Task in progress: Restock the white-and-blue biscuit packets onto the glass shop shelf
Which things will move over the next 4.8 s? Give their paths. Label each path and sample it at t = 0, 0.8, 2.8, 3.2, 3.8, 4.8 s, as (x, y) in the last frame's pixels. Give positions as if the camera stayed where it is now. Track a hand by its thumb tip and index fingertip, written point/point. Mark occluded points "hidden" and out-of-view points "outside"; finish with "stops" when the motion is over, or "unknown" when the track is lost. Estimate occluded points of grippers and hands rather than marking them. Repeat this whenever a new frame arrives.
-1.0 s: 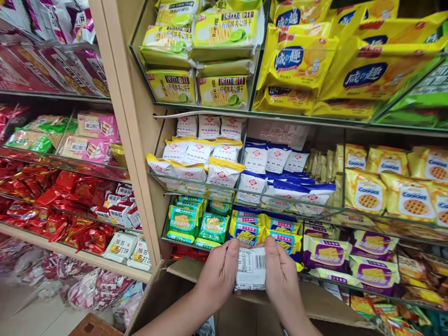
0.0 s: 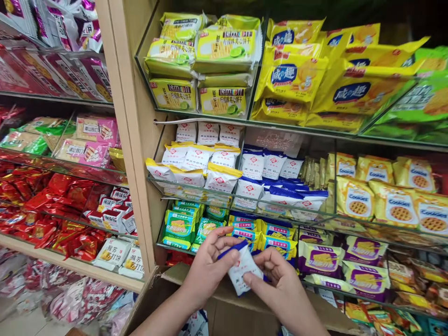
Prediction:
white-and-blue biscuit packet: (242, 268) (298, 166) (294, 169) stops
white-and-blue biscuit packet: hidden hidden hidden (253, 298) (250, 288) (255, 284)
left hand: (238, 247)/(231, 230) (249, 261)/(247, 258) (254, 276)/(255, 278) (232, 246)/(251, 267) (249, 255)/(245, 272) (245, 252)/(247, 262)
right hand: (248, 273)/(255, 269) (308, 166)/(308, 157) unknown

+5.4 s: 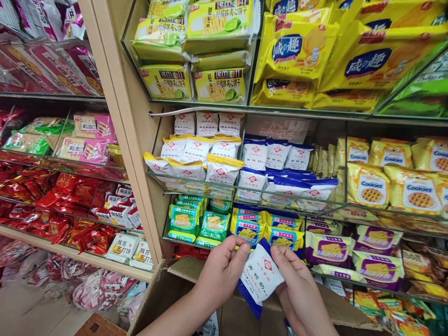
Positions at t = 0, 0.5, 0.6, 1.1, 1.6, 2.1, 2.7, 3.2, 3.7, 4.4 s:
white-and-blue biscuit packet: (260, 276) (265, 260) (265, 260) (266, 260) (263, 259) (261, 264) (266, 249) (263, 257) (262, 261) (258, 269)
left hand: (251, 246)/(251, 256) (260, 267)/(260, 240) (258, 272)/(259, 238) (260, 280)/(263, 243) (264, 295)/(268, 245) (249, 251)/(272, 265) (257, 260)/(262, 248) (257, 268)/(245, 252) (252, 255)/(254, 248) (236, 248)/(236, 265)
right hand: (272, 248)/(270, 255) (274, 233)/(272, 242) (272, 229)/(271, 239) (274, 233)/(268, 240) (265, 238)/(264, 246) (269, 239)/(265, 248) (269, 251)/(266, 238) (273, 245)/(272, 243) (271, 242)/(271, 249) (280, 243)/(274, 252)

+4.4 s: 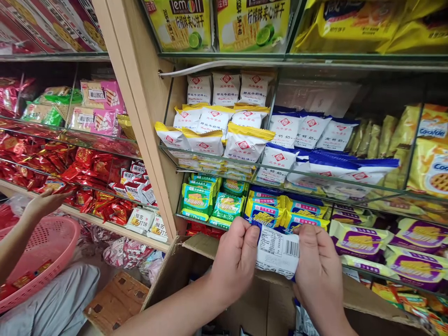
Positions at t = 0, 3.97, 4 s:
white-and-blue biscuit packet: (277, 251) (269, 246) (269, 246)
right hand: (305, 228)/(294, 236) (312, 261)/(307, 243) (312, 261)/(307, 243)

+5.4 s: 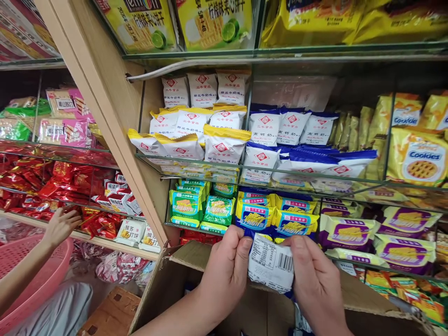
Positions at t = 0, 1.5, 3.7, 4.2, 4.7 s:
white-and-blue biscuit packet: (272, 264) (347, 107) (325, 127) stops
left hand: (249, 237)/(249, 254) (262, 248)/(260, 252) (267, 270)/(274, 269) (269, 269)/(276, 269) (271, 265)/(278, 266)
right hand: (294, 238)/(287, 257) (370, 108)/(372, 95) unknown

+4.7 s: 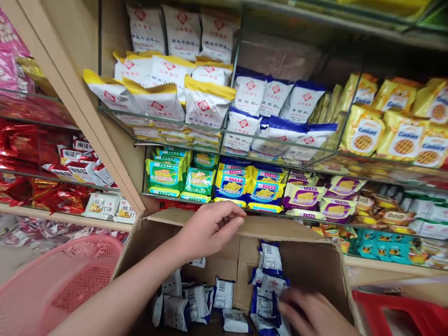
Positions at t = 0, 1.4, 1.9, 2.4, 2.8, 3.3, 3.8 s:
white-and-blue biscuit packet: hidden (242, 229) (241, 213) (250, 227) (289, 80) (271, 95) (275, 95)
left hand: (241, 220)/(246, 221) (231, 196)/(239, 209) (244, 212)/(237, 201) (228, 204)/(227, 211) (234, 213)/(230, 225) (235, 220)/(232, 231) (236, 219)/(233, 228)
right hand: (269, 282)/(271, 274) (247, 210)/(244, 212) (252, 195)/(248, 199) (261, 222)/(259, 208) (292, 92)/(306, 87) (272, 112)/(282, 109) (277, 111)/(291, 109)

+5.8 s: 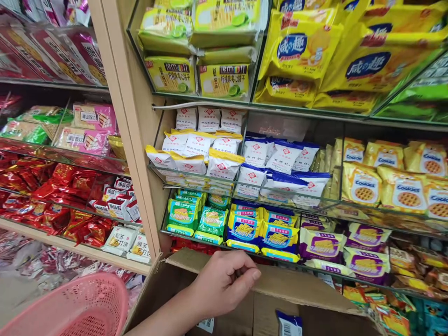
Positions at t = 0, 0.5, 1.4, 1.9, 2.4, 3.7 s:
white-and-blue biscuit packet: hidden hidden (247, 242) (248, 248) (366, 147) (254, 150)
left hand: (255, 271)/(253, 281) (225, 230)/(249, 246) (238, 230)/(244, 229) (256, 271)/(248, 220) (252, 258)/(252, 235) (252, 265)/(257, 260)

